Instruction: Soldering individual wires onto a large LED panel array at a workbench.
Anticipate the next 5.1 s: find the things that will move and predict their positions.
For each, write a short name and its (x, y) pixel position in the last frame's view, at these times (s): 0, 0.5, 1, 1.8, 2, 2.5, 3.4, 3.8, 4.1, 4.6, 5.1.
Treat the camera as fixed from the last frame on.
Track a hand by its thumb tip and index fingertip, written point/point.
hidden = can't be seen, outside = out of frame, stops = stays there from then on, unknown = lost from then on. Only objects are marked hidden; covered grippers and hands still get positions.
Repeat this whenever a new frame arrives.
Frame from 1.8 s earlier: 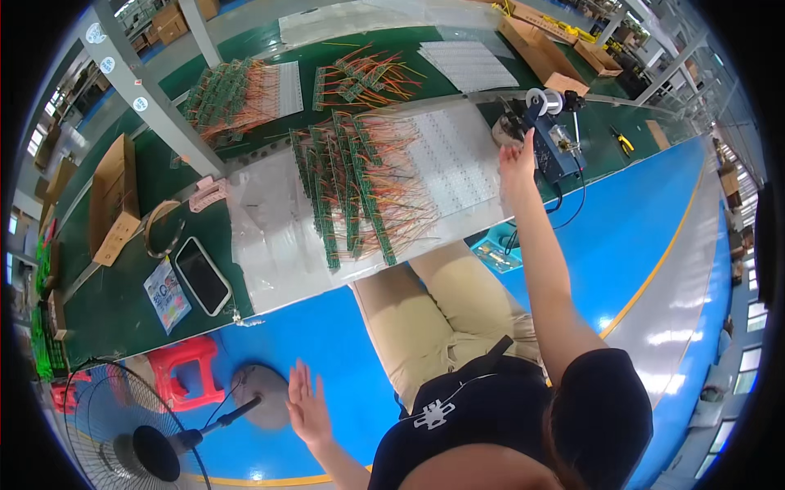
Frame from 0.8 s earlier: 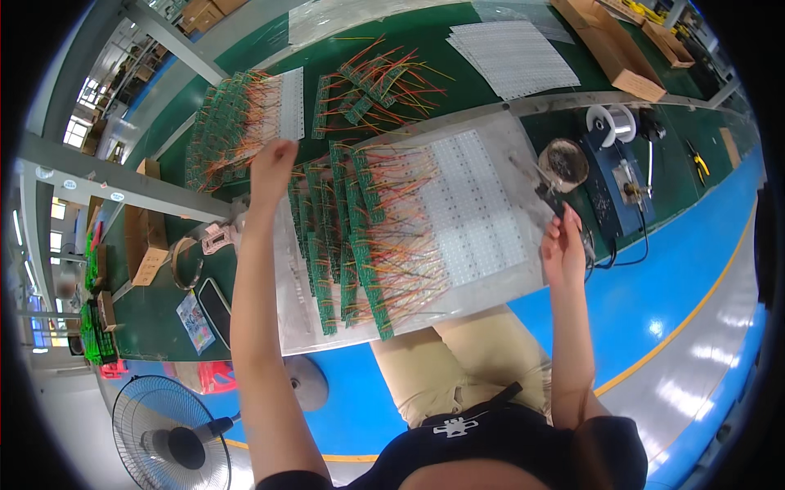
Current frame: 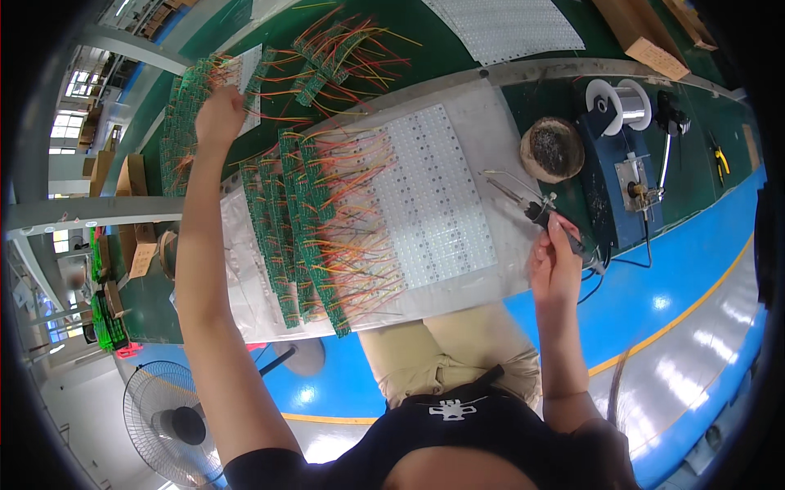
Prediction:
soldering iron with solder feed tube: (546, 218) (563, 232) (515, 158) (504, 163) (503, 163) (503, 161) (482, 155) (475, 162) stops
green circuit board strip with wires: (256, 81) (171, 110) (350, 250) (349, 257) stops
left hand: (239, 99)/(234, 100) (164, 150)/(161, 149) (358, 287)/(357, 294) (332, 210)/(328, 199) (340, 204)/(337, 197) (383, 195)/(382, 188) (373, 178)/(370, 176) stops
right hand: (554, 221)/(553, 218) (579, 231)/(574, 232) (531, 156)/(531, 155) (520, 162)/(519, 158) (519, 161)/(519, 155) (521, 159)/(520, 153) (499, 148)/(500, 149) (490, 156)/(494, 155) (487, 158)/(488, 160) stops

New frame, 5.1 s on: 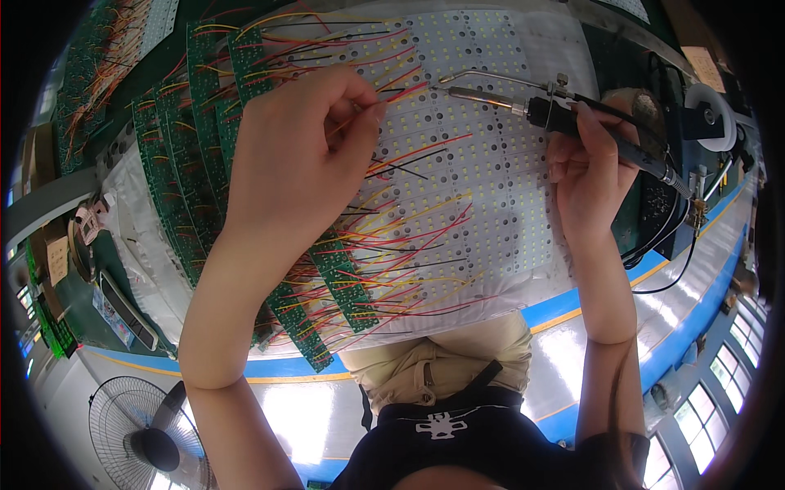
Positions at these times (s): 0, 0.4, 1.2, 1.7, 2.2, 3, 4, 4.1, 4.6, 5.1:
soldering iron with solder feed tube: (557, 116) (556, 118) (557, 118) (570, 116) (577, 112) (561, 121) (558, 125) (559, 126) (575, 117) (578, 109)
left hand: (368, 110)/(366, 107) (368, 112)/(366, 106) (363, 113)/(365, 108) (371, 113)/(370, 104) (387, 118)/(394, 103) (367, 110)/(368, 102) (373, 115)/(370, 110) (373, 116)/(370, 110) (370, 112)/(371, 107) (363, 123)/(337, 98)
right hand: (583, 114)/(577, 118) (582, 115)/(581, 112) (582, 120)/(583, 116) (595, 119)/(592, 116) (604, 114)/(599, 117) (586, 115)/(585, 123) (579, 123)/(585, 129) (580, 124)/(584, 129) (600, 115)/(598, 119) (596, 105)/(599, 115)

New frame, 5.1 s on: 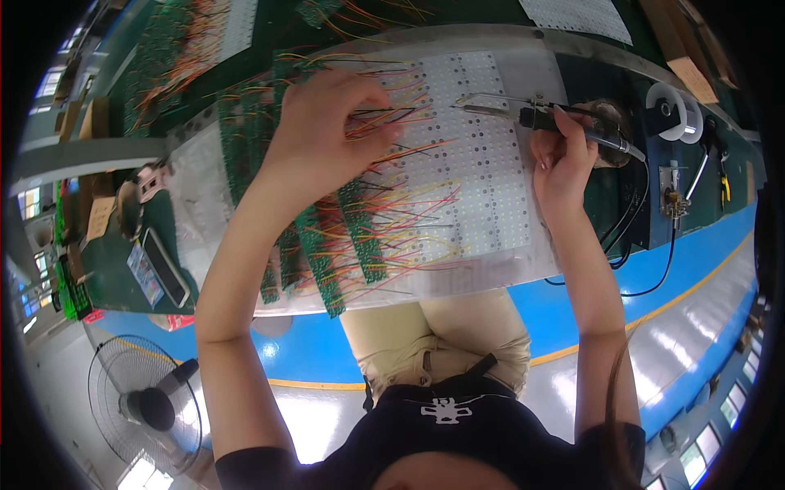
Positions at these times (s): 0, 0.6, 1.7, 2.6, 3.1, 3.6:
soldering iron with solder feed tube: (543, 120) (530, 109) (527, 113) (527, 113) (527, 111) (534, 112)
left hand: (386, 128)/(371, 111) (327, 169)/(313, 167) (315, 160)/(304, 156) (385, 178)/(392, 169) (419, 165)/(423, 154) (410, 141)/(412, 131)
right hand: (557, 115)/(561, 123) (544, 103)/(551, 112) (540, 105)/(542, 112) (542, 106)/(545, 114) (544, 107)/(544, 114) (549, 110)/(551, 115)

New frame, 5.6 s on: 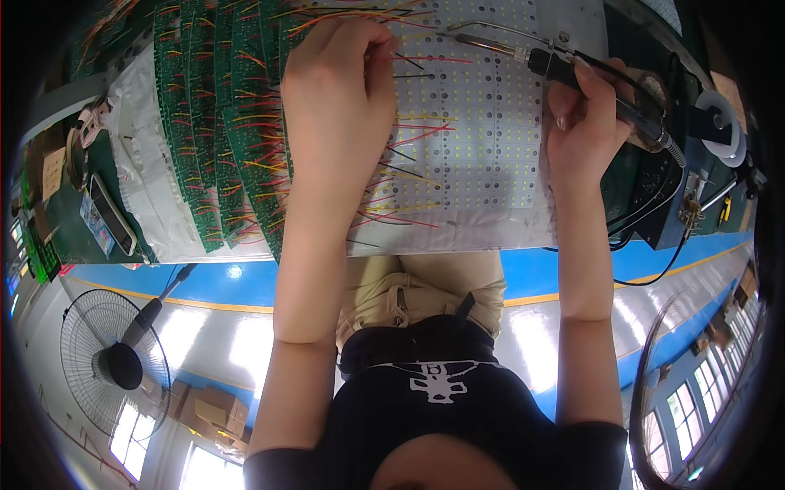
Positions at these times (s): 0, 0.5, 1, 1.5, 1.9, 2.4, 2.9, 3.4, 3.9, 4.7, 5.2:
soldering iron with solder feed tube: (558, 69) (576, 68) (568, 72) (563, 75) (566, 75) (562, 76) (564, 75) (564, 76) (575, 76) (591, 85) (589, 89)
left hand: (381, 49)/(382, 45) (397, 52)/(401, 38) (383, 61)/(396, 50) (376, 62)/(389, 48) stops
right hand: (582, 71)/(586, 75) (601, 73)/(600, 77) (592, 73)/(597, 81) (590, 76)/(593, 80) (589, 75)/(593, 84) (587, 77)/(591, 86) (588, 76)/(593, 86) (586, 77)/(591, 90) (596, 79)/(599, 86) (612, 83)/(605, 89) (612, 90)/(604, 92)

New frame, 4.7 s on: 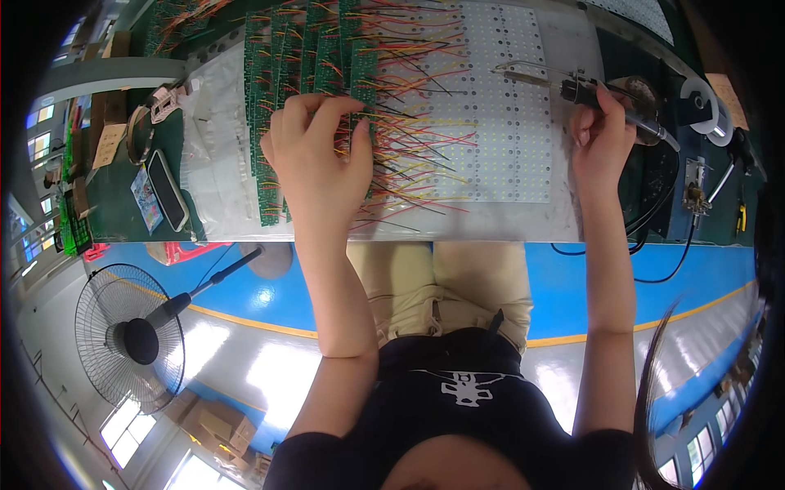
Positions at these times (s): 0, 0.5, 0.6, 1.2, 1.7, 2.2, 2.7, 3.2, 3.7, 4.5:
soldering iron with solder feed tube: (586, 94) (586, 98) (586, 97) (587, 98) (587, 99) (583, 98) (568, 98) (560, 96) stops
left hand: (362, 126)/(357, 110) (368, 131)/(363, 114) (368, 130)/(362, 113) (368, 124)/(360, 113) (371, 126)/(371, 115) (432, 120)/(442, 108) (432, 92)/(435, 86) (431, 92)/(434, 84) unknown
right hand: (601, 89)/(598, 97) (603, 96)/(599, 100) (603, 96)/(599, 100) (603, 95)/(599, 99) (604, 95)/(600, 100) (600, 95)/(598, 101) (581, 91)/(582, 97) (575, 91)/(575, 95) stops

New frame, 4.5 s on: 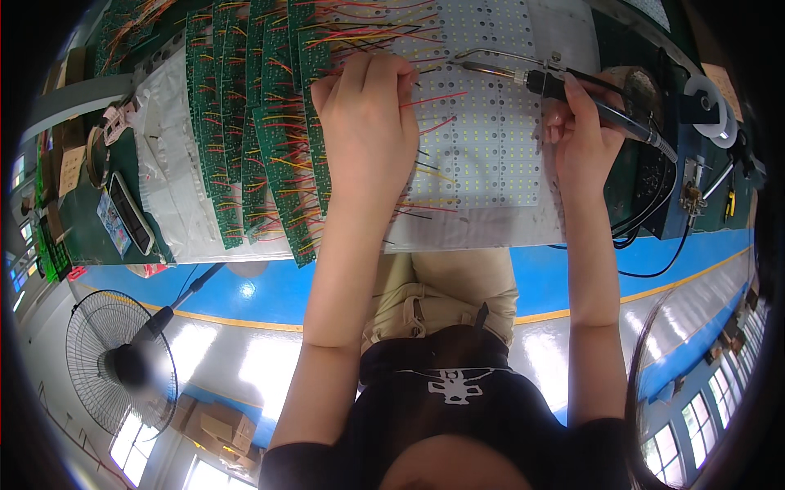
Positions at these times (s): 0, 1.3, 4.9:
right hand: (568, 80)/(570, 84) (580, 79)/(579, 84) (584, 84)/(584, 87)

